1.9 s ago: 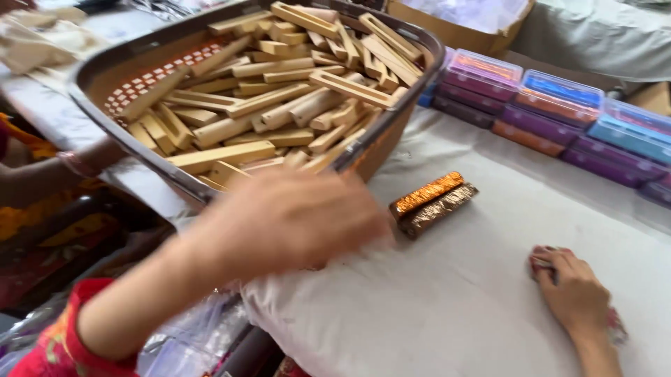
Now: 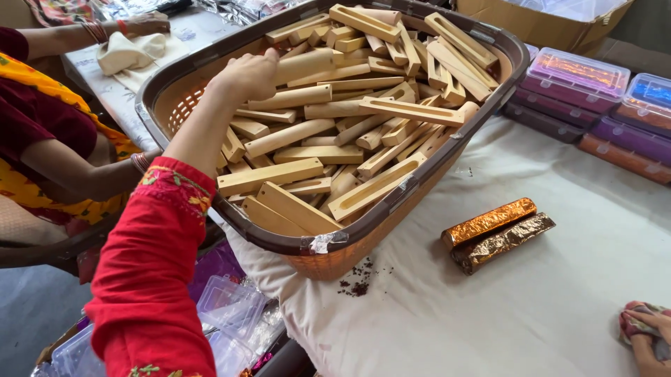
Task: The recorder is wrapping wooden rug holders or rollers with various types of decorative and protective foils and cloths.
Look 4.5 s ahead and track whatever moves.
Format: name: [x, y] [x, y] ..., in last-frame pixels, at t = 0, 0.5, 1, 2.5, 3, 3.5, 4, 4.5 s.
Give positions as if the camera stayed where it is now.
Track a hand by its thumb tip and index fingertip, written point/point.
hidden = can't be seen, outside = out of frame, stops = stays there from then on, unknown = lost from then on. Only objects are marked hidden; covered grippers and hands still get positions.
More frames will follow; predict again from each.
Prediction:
floral cloth rag: [642, 323] [638, 317] [662, 334] [644, 334] [651, 374] [637, 362] stops
slotted wooden holder: [298, 68] [308, 92] [430, 43] [609, 334] [619, 338] [626, 338] stops
rounded wooden holder: [288, 98] [305, 99] [424, 57] [604, 258] stops
left hand: [266, 84]/[272, 66] [290, 111]/[287, 72] [400, 56]/[416, 39] [565, 339]/[559, 310] [557, 334]/[562, 311] [560, 334]/[557, 308] stops
right hand: [634, 325]/[632, 319] [634, 322]/[633, 314] [641, 327]/[643, 310] [661, 350]/[665, 328] [605, 355]/[600, 326] [596, 348]/[591, 315] [588, 345]/[581, 319] [586, 346]/[579, 316]

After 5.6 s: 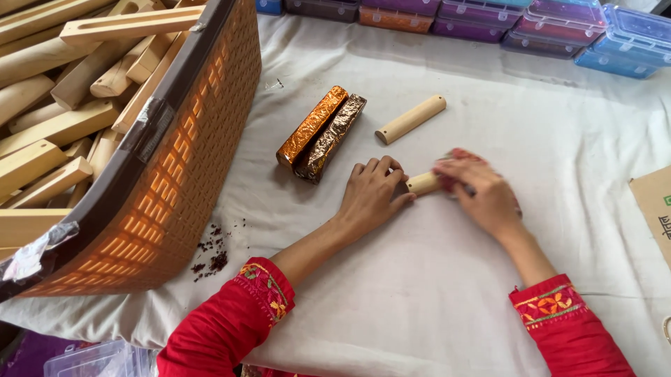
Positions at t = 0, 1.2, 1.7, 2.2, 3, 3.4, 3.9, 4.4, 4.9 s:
floral cloth rag: [467, 170] [505, 185] [482, 173] [487, 174] [470, 167] [478, 179] [471, 181] [487, 187] [482, 187]
left hand: [413, 200]/[402, 181] [417, 203]/[416, 166] [416, 204]/[413, 153] [418, 202]/[414, 156] [415, 203]/[413, 161] stops
right hand: [450, 185]/[436, 168] [460, 183]/[458, 175] [466, 180]/[455, 166] [459, 187]/[447, 170] [464, 182]/[450, 165] [442, 199]/[423, 174] [449, 188]/[437, 174] [452, 193]/[445, 178] [459, 187]/[453, 178]

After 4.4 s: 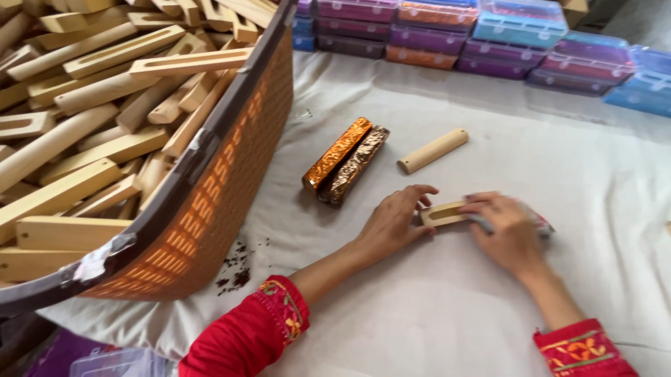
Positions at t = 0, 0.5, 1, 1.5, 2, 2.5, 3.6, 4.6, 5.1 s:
floral cloth rag: [508, 220] [503, 220] [497, 210] [510, 222] [480, 220] [491, 217] [493, 215] [493, 221] [499, 223]
left hand: [435, 232]/[433, 192] [434, 232]/[433, 192] [434, 226]/[426, 177] [432, 231]/[431, 186] [424, 222]/[428, 185] [431, 224]/[426, 187] [431, 223]/[422, 209] [426, 231]/[430, 196] [427, 228]/[429, 193]
right hand: [472, 223]/[465, 209] [480, 218]/[473, 209] [484, 214]/[471, 196] [459, 233]/[453, 213] [442, 235]/[432, 213] [448, 236]/[432, 208] [457, 232]/[445, 210] [450, 234]/[435, 209] [452, 229]/[438, 207]

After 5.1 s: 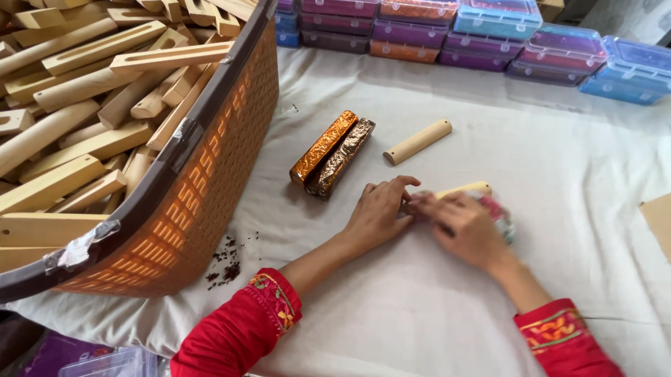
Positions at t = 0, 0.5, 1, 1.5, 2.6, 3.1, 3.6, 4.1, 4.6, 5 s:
floral cloth rag: [484, 212] [498, 206] [491, 209] [505, 198] [481, 209] [479, 198] [471, 198] [479, 193] [474, 191] [477, 196]
slotted wooden holder: [451, 196] [449, 195] [452, 195] [446, 198] [446, 211] [447, 204] stops
left hand: [416, 219]/[416, 184] [417, 222]/[417, 186] [415, 221]/[413, 184] [418, 220]/[409, 192] [417, 206]/[419, 195] [422, 222]/[419, 206] [425, 222]/[416, 194] stops
right hand: [439, 219]/[426, 198] [444, 219]/[431, 200] [445, 222]/[433, 205] [456, 213]/[442, 200] [463, 204]/[451, 190] [471, 200]/[463, 189] [471, 203]/[461, 194] [473, 203]/[461, 194] [473, 203]/[461, 191] [467, 204]/[465, 200]

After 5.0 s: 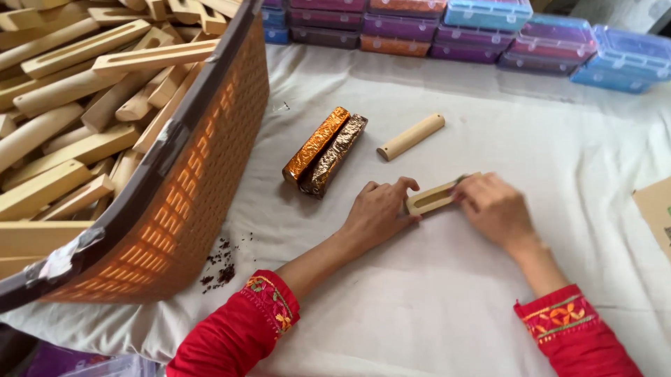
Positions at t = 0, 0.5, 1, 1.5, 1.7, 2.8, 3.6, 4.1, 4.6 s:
floral cloth rag: [472, 188] [471, 185] [482, 177] [472, 176] [467, 173] [465, 185] [464, 200] stops
left hand: [420, 219]/[412, 187] [419, 217]/[411, 187] [423, 216]/[413, 181] [424, 212]/[418, 188] [419, 203]/[416, 188] [419, 212]/[411, 187] [424, 216]/[406, 203] [423, 220]/[418, 194] [420, 218]/[416, 193]
right hand: [462, 197]/[460, 193] [465, 192]/[460, 186] [468, 190]/[458, 174] [473, 187]/[460, 172] [470, 185]/[460, 171] [451, 195]/[439, 178] [446, 211]/[440, 195] [454, 203]/[450, 190] [452, 204]/[448, 190]

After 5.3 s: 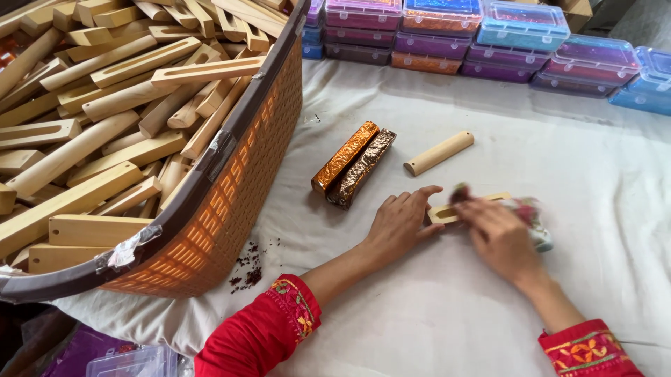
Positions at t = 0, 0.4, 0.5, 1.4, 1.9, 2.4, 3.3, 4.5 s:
floral cloth rag: [510, 215] [503, 202] [509, 214] [512, 208] [509, 205] [508, 203] [492, 218] [493, 210]
right hand: [471, 225]/[461, 205] [493, 215]/[485, 200] [474, 224]/[464, 207] [492, 215]/[489, 190] [489, 214]/[480, 203] [491, 214]/[482, 204] [456, 234]/[442, 216] [484, 217]/[470, 201]

